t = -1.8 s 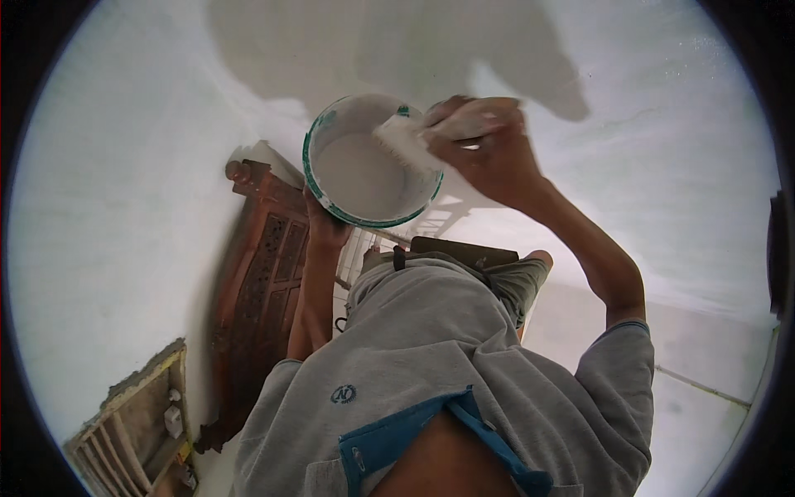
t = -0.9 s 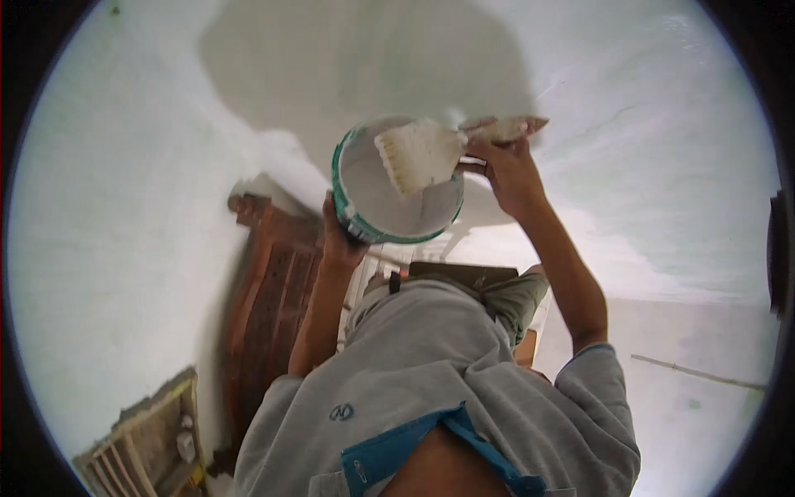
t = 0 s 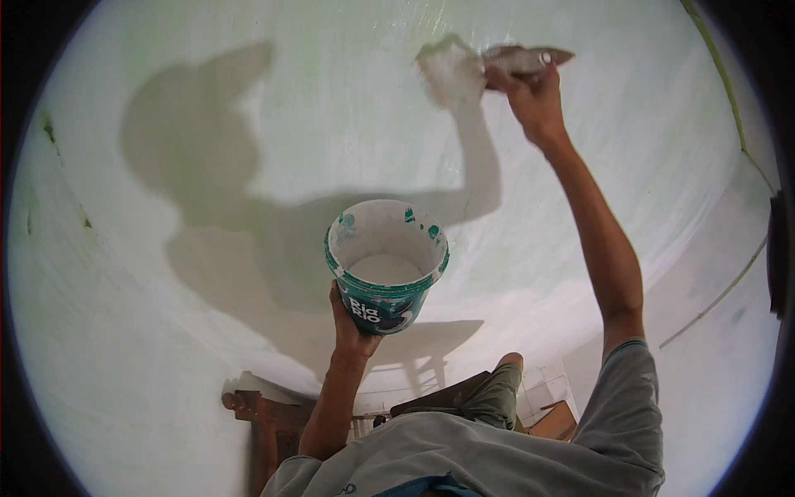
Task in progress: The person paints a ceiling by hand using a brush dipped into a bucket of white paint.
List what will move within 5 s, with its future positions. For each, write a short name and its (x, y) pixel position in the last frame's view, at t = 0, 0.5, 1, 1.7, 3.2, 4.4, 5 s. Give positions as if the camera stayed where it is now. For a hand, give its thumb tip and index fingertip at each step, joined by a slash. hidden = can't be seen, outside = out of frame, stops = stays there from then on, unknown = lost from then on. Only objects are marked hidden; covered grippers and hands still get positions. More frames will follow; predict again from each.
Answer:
teal paint bucket: (386, 263) (379, 268) (373, 285) (375, 288) (359, 304) (359, 319) (358, 324)
wide paintbrush: (484, 68) (487, 106) outside hidden outside (484, 70) (468, 124)
left hand: (337, 282)/(369, 269) (333, 283)/(365, 269) (330, 304)/(355, 284) (331, 308)/(360, 286) (323, 334)/(346, 322) (320, 342)/(348, 325) (320, 350)/(343, 333)
right hand: (488, 69)/(492, 58) (488, 122)/(482, 100) outside unknown

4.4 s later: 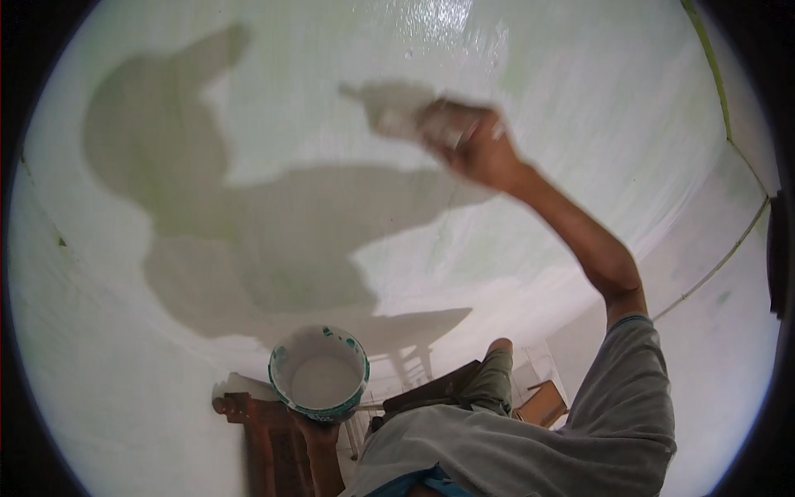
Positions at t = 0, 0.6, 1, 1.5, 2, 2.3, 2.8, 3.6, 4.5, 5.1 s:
teal paint bucket: (319, 373) (321, 371) (322, 372) (323, 370) (331, 363) (333, 363) (333, 354) (363, 275) (318, 341) (312, 351)
wide paintbrush: (429, 124) (411, 192) (392, 229) (409, 161) (325, 348) (318, 348) (335, 327) (411, 201) (403, 266) (412, 192)
left hand: (288, 399)/(311, 378) (290, 401)/(309, 379) (297, 400)/(315, 379) (297, 397)/(314, 378) (294, 387)/(315, 369) (291, 383)/(314, 365) (289, 379)/(310, 362) (315, 295)/(345, 280) (283, 370)/(303, 346) (277, 380)/(302, 361)
right hand: (429, 135)/(423, 121) (423, 202)/(410, 189) (401, 245)/(386, 235) (409, 163)/(399, 157) (328, 355)/(330, 345) (321, 356)/(329, 348) (335, 325)/(337, 315) (414, 198)/(414, 191) (400, 265)/(400, 261) (408, 203)/(408, 198)

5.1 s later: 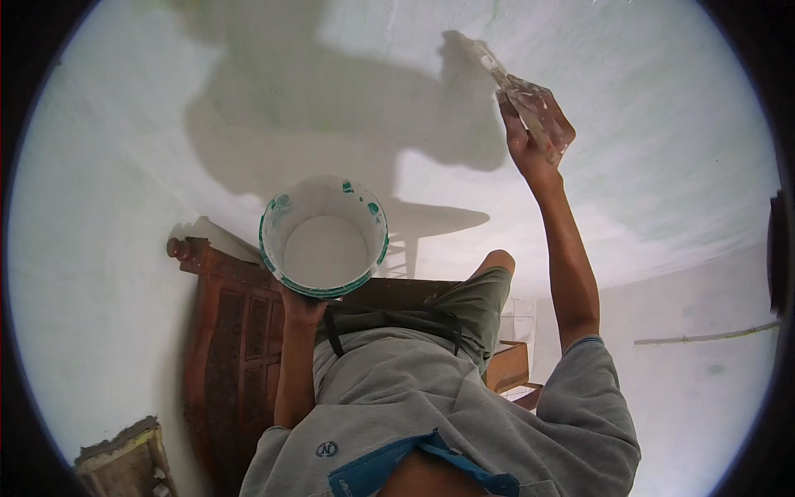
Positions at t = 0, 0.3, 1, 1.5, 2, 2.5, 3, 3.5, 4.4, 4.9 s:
wide paintbrush: (511, 89) (491, 120) (558, 12) (543, 11) (490, 68) (569, 15) (542, 54) (534, 41) (539, 1) (528, 1)
right hand: (502, 99)/(505, 93) (484, 126)/(487, 121) (557, 24)/(559, 20) (550, 20)/(550, 16) (492, 91)/(484, 66) (562, 19)/(571, 9) (539, 56)/(548, 55) (533, 44)/(542, 43) (541, 4)/(551, 2) (522, 21)/outside

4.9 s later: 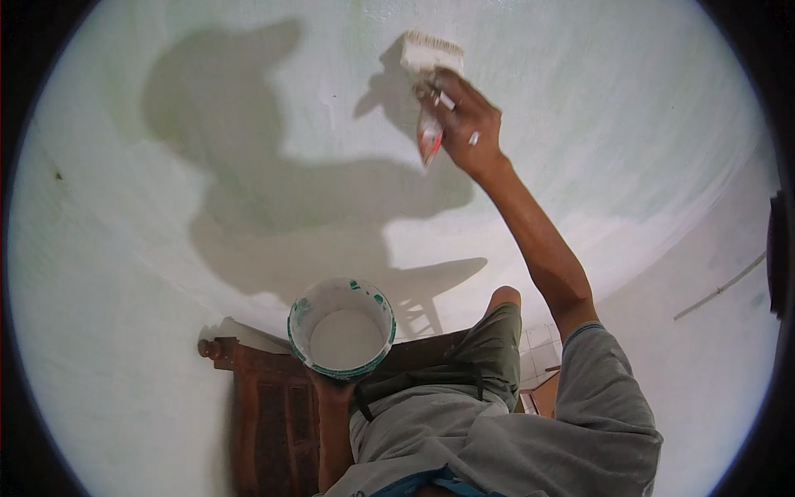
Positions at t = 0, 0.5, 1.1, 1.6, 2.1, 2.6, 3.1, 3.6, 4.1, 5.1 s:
wide paintbrush: (430, 89) (414, 146) (451, 82) (428, 81) (412, 21) (412, 216) (444, 84) (401, 208) (392, 26) (427, 284)
left hand: (307, 354)/(331, 336) (304, 355)/(330, 335) (307, 360)/(329, 333) (306, 355)/(333, 335) (302, 357)/(331, 334) (306, 356)/(330, 336) (303, 358)/(330, 336) (305, 361)/(327, 339) (308, 357)/(334, 336) (313, 372)/(329, 352)
right hand: (432, 109)/(420, 94) (426, 158)/(413, 148) (443, 89)/(447, 74) (419, 92)/(421, 78) (411, 43)/(396, 17) (419, 221)/(407, 209) (450, 104)/(435, 87) (409, 219)/(394, 209) (403, 45)/(383, 27) (437, 282)/(432, 280)

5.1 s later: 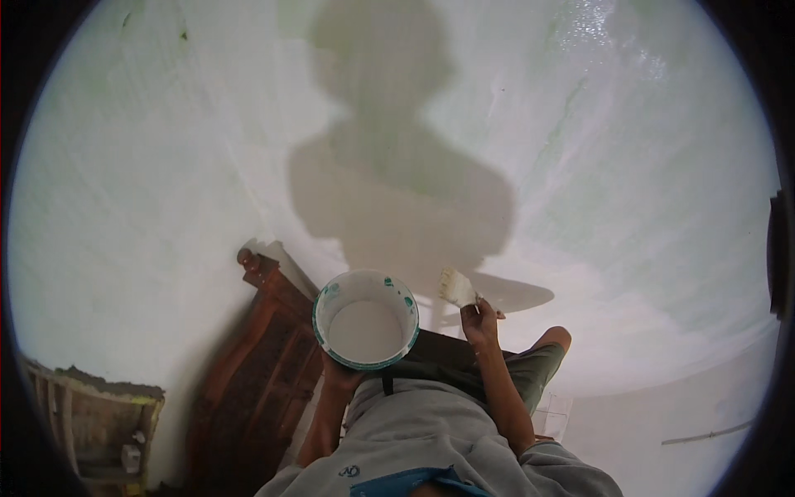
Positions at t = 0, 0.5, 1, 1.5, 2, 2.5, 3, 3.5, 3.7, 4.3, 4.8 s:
teal paint bucket: (365, 319) (360, 323) (344, 332) (337, 331) (335, 332) (330, 316) (337, 310) stops
wide paintbrush: (470, 296) (463, 274) (471, 263) (466, 278) (478, 288) (476, 290) (454, 193) (431, 174) (414, 212) (414, 176) (388, 107)
left hand: (332, 335)/(354, 322) (352, 351)/(345, 329) (312, 349)/(332, 335) (311, 354)/(331, 336) (337, 362)/(345, 340) (317, 345)/(337, 324) (308, 340)/(327, 317) (308, 341)/(326, 320) unknown
right hand: (479, 298)/(476, 294) (475, 277)/(473, 272) (489, 266)/(491, 266) (483, 279)/(478, 276) (492, 286)/(487, 284) (490, 289)/(483, 284) (448, 196)/(450, 190) (430, 183)/(426, 170) (412, 215)/(409, 207) (412, 186)/(408, 177) (397, 111)/(393, 102)

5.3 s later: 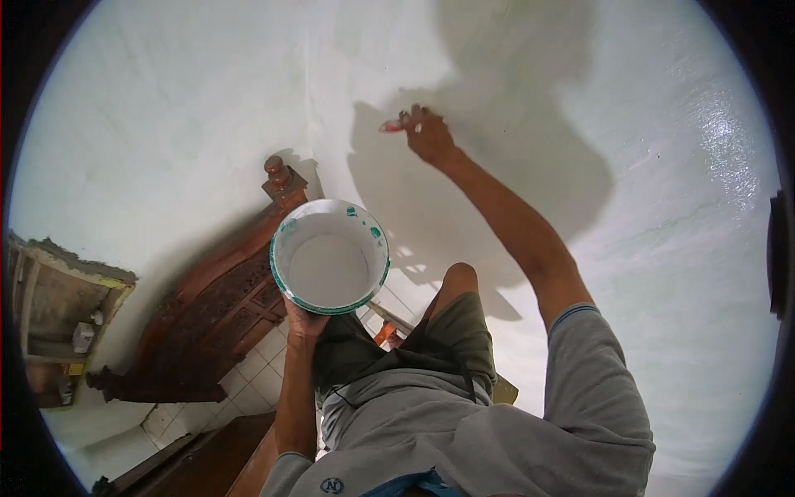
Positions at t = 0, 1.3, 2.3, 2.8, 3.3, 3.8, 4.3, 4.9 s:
teal paint bucket: (329, 256) (328, 255) (327, 255) (330, 255) (338, 251) (337, 250) (350, 251) hidden
wide paintbrush: (406, 121) (475, 41) (446, 185) (567, 31) (475, 182) (436, 202) (364, 240) (338, 244)
right hand: (409, 121)/(410, 116) (467, 56)/(464, 39) (450, 185)/(449, 175) (573, 30)/(571, 13) (471, 188)/(471, 179) (431, 203)/(432, 189) (356, 243)/(361, 231) (332, 252)/(346, 240)

